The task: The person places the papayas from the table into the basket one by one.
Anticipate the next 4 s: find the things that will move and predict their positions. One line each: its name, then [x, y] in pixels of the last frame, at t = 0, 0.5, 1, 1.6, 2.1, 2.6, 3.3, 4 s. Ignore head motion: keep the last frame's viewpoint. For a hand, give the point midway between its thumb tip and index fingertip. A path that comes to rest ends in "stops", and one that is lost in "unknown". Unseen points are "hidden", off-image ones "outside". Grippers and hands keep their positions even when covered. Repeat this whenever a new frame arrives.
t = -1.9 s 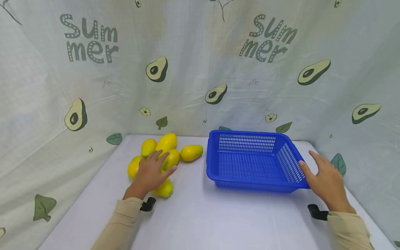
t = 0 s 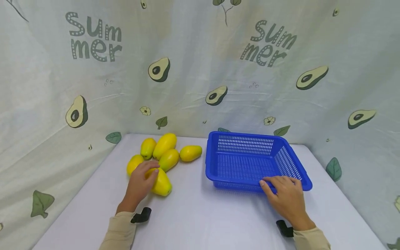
large yellow papaya: [160, 182] [161, 181] [164, 179] [169, 177] stops
left hand: [158, 169] [158, 174] [159, 177] [163, 179] [162, 179] [161, 178] [165, 179] [166, 180]

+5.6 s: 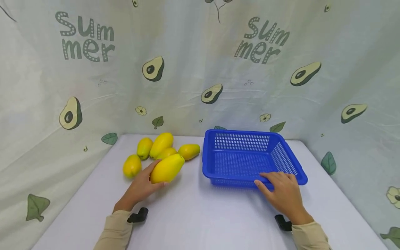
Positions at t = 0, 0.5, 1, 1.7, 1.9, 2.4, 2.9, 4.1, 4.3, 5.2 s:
large yellow papaya: [167, 169] [166, 160] [170, 157] [179, 150] [183, 146] [189, 139] [195, 136] [211, 136] [212, 136] [232, 129]
left hand: [164, 173] [163, 165] [166, 161] [176, 153] [181, 149] [187, 141] [193, 137] [210, 136] [211, 136] [231, 129]

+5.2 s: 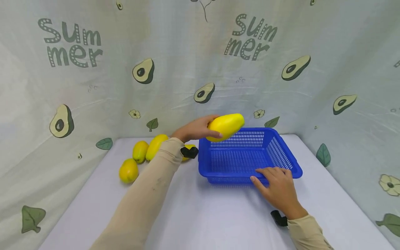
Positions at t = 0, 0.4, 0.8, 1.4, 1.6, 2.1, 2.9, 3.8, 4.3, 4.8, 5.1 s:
large yellow papaya: [224, 127] [233, 124] [232, 123] [239, 123] [241, 123] [248, 123] [257, 167] stops
left hand: [224, 128] [233, 125] [233, 124] [240, 124] [242, 124] [248, 123] [244, 128] [225, 129] [218, 134] [211, 139] [206, 140]

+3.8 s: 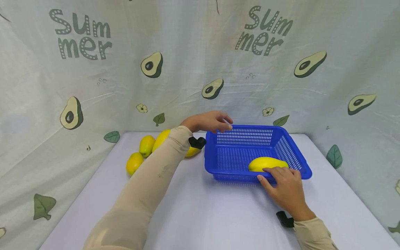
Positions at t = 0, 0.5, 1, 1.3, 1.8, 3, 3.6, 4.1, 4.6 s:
left hand: [234, 126] [227, 131] [219, 137] [214, 137] [209, 146] [187, 154] [180, 161] [166, 160] [145, 158]

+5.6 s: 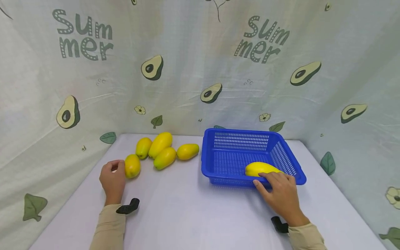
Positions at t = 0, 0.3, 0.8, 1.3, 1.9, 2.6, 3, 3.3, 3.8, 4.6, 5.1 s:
small yellow papaya with green tip: [131, 166] [131, 166] [131, 166] [129, 166] [130, 165] [131, 165] [129, 164] [129, 164] [128, 164] [123, 163] [126, 162]
left hand: [118, 162] [120, 163] [124, 164] [125, 167] [125, 165] [126, 167] [124, 167] [124, 167] [123, 167] [116, 165] [119, 165]

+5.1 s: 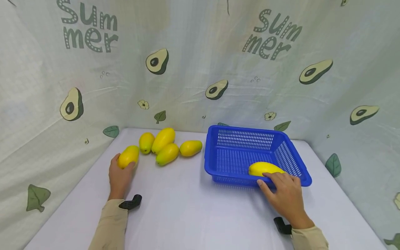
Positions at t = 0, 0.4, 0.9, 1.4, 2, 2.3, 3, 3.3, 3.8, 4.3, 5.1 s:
small yellow papaya with green tip: [129, 157] [129, 157] [130, 158] [129, 157] [132, 156] [133, 155] [138, 152] [139, 152] [144, 145] [158, 140] [176, 135]

